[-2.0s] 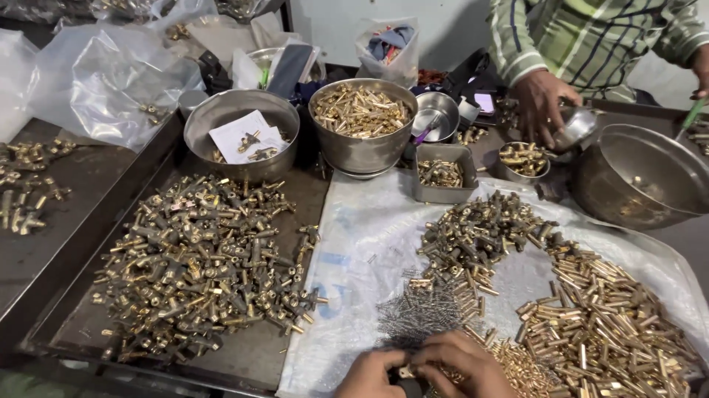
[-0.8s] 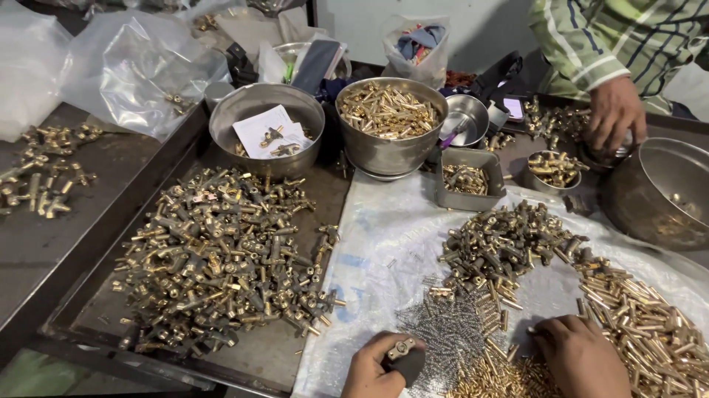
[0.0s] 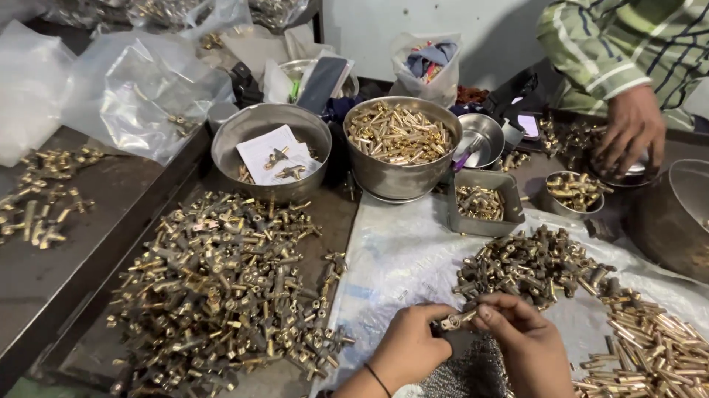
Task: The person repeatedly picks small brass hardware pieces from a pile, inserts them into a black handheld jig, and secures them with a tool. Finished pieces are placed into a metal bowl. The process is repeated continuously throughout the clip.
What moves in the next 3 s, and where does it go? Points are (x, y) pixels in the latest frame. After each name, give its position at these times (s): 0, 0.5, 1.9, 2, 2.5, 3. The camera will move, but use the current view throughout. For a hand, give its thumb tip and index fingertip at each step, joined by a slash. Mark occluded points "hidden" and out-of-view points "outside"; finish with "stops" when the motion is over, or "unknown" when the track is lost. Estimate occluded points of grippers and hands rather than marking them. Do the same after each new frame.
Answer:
black handheld jig: (456, 341) (458, 364) (431, 312) (431, 315) (441, 323) (436, 320)
brass valve body: (455, 321) (453, 344) (435, 340) (436, 342) (440, 351) (440, 350)
small brass tube: (470, 315) (461, 340) hidden hidden hidden hidden
left hand: (446, 343)/(454, 315) (452, 363)/(452, 353) (433, 304)/(446, 347) (434, 308)/(448, 348) (439, 323)/(453, 340) (433, 329)/(445, 335)
right hand: (489, 313)/(484, 302) (474, 335)/(473, 323) (500, 359)/(495, 343) (480, 354)/(477, 339) (458, 354)/(462, 339) (457, 351)/(460, 340)

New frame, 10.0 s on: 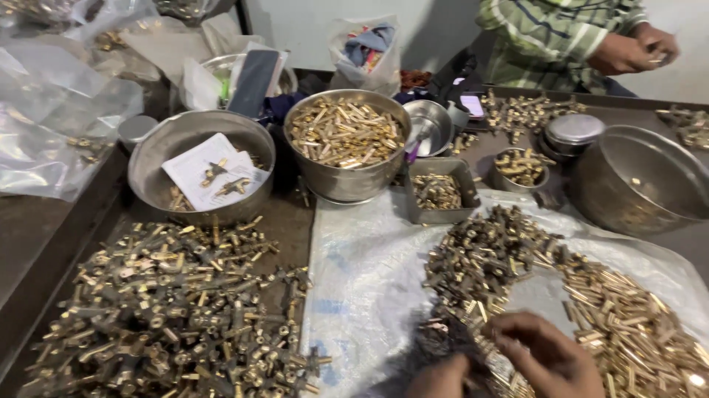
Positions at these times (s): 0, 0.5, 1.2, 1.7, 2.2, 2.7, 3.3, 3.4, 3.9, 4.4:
black handheld jig: (459, 381) outside (470, 393) outside outside (448, 371) (452, 360) (453, 360) (435, 334) (445, 343)
brass valve body: hidden (467, 386) (462, 373) (468, 383) (463, 389) (457, 388) (450, 387) (449, 387) (438, 366) (446, 372)
left hand: outside/(476, 391) outside/(474, 376) (468, 393)/(472, 370) outside/(477, 375) outside (460, 369)/(461, 372) (467, 352)/(465, 391) (465, 349)/(463, 387) (434, 335)/(451, 353) (450, 333)/(464, 357)
right hand: (504, 345)/(497, 327) (483, 390)/(486, 382) (508, 357)/(499, 338) (493, 377)/(485, 361) (487, 388)/(478, 374) (545, 357)/(542, 336) (539, 346)/(546, 347) (538, 343)/(549, 340) (458, 369)/(462, 354) (470, 359)/(475, 343)

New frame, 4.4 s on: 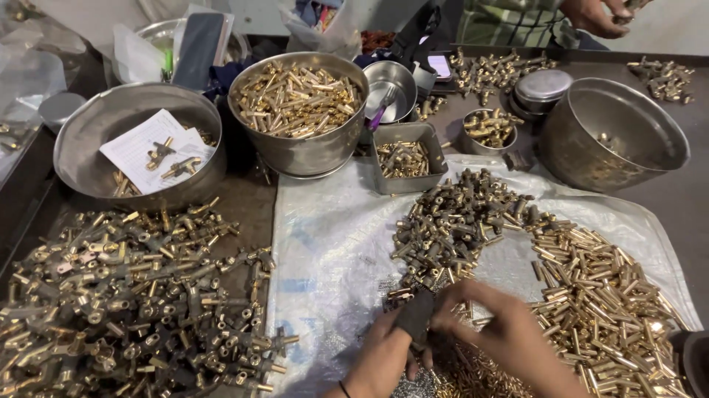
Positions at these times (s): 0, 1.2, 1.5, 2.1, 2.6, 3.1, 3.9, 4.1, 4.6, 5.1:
black handheld jig: (417, 314) (455, 376) (453, 369) (455, 378) (456, 386) (434, 366) (433, 354) (433, 351) (432, 345) (412, 320)
brass valve body: hidden hidden hidden hidden (441, 367) (430, 342) (407, 358) (410, 342) (421, 333) (402, 304)
left hand: (421, 303)/(437, 325) (461, 374)/(464, 362) (459, 364)/(452, 334) (449, 390)/(459, 379) (457, 393)/(461, 383) (441, 363)/(442, 345) (414, 363)/(421, 354) (416, 347)/(424, 336) (429, 338)/(436, 327) (419, 314)/(423, 303)
right hand: (441, 328)/(445, 312) (473, 314)/(481, 287) (485, 300)/(482, 281) (372, 277)/(358, 258) (461, 313)/(457, 298) (468, 349)/(462, 335) (451, 351)/(455, 343) (467, 336)/(460, 326) (497, 335)/(483, 312) (481, 338)/(468, 316)

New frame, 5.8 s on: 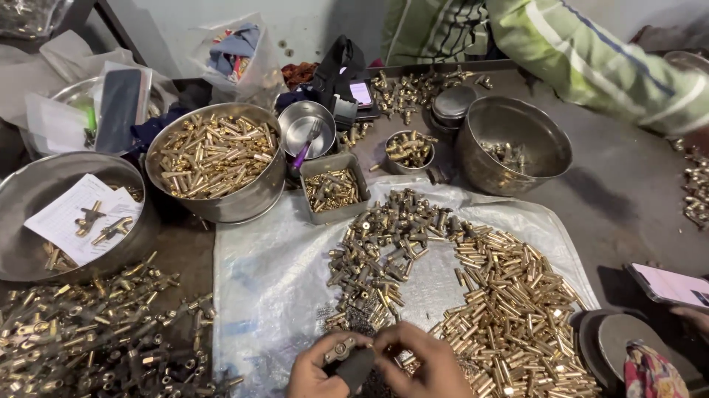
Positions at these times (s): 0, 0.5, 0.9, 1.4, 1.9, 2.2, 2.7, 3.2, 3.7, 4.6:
black handheld jig: (356, 367) (367, 360) (376, 371) (381, 372) (360, 346) (353, 335) (358, 338) (368, 346) (362, 351) (374, 365)
brass valve body: (340, 349) (360, 340) (369, 353) (367, 360) (365, 366) (362, 361) (362, 367) (368, 377) hidden hidden
small brass tube: hidden (393, 323) (390, 354) hidden hidden hidden hidden hidden hidden hidden
left hand: (367, 358)/(367, 340) (373, 354)/(376, 338) (378, 368)/(379, 347) (394, 372)/(398, 381) (365, 343)/(378, 359) (359, 333)/(378, 362) (359, 340)/(376, 353) (368, 346)/(383, 364) (372, 347)/(380, 374) (379, 359)/(383, 344)
right hand: (380, 359)/(382, 345) (408, 330)/(403, 315) (399, 360)/(392, 349) (395, 377)/(388, 360) (415, 354)/(409, 339) (405, 351)/(399, 336) (375, 358)/(374, 345) (383, 370)/(384, 358) (403, 275)/(404, 264) (414, 365)/(401, 345)

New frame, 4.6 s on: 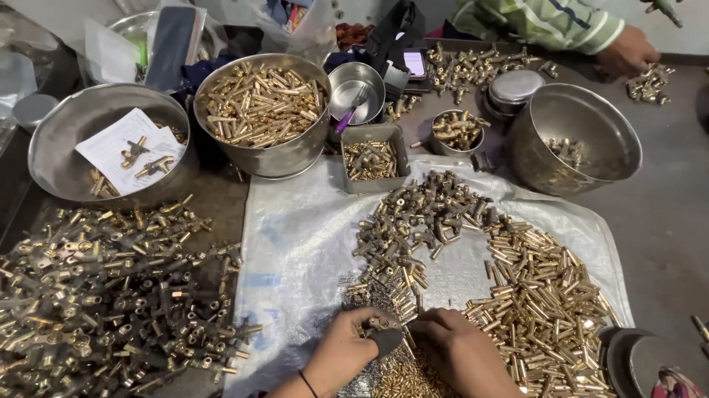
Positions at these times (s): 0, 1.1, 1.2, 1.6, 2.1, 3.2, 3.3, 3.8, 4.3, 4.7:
black handheld jig: (387, 341) (388, 346) (389, 350) (385, 347) (388, 352) (389, 339) (393, 339) (399, 348) (401, 349) (393, 350)
brass valve body: (378, 324) (382, 329) (383, 330) (378, 328) (380, 336) (382, 323) (387, 322) (388, 334) (389, 336) hidden
left hand: (393, 336)/(399, 323) (394, 347)/(399, 334) (395, 349)/(398, 334) (396, 345)/(395, 338) (385, 348)/(396, 327) (398, 330)/(398, 321) (393, 335)/(396, 319) (395, 345)/(397, 323) (403, 346)/(399, 331) (403, 354)/(416, 345)
right hand: (425, 349)/(415, 327) (417, 348)/(410, 336) (418, 347)/(413, 337) (408, 343)/(407, 337) (404, 339)/(406, 328) (448, 264)/(449, 253) (449, 280)/(447, 268) (416, 328)/(408, 326) (420, 317)/(411, 306) (409, 340)/(402, 323)

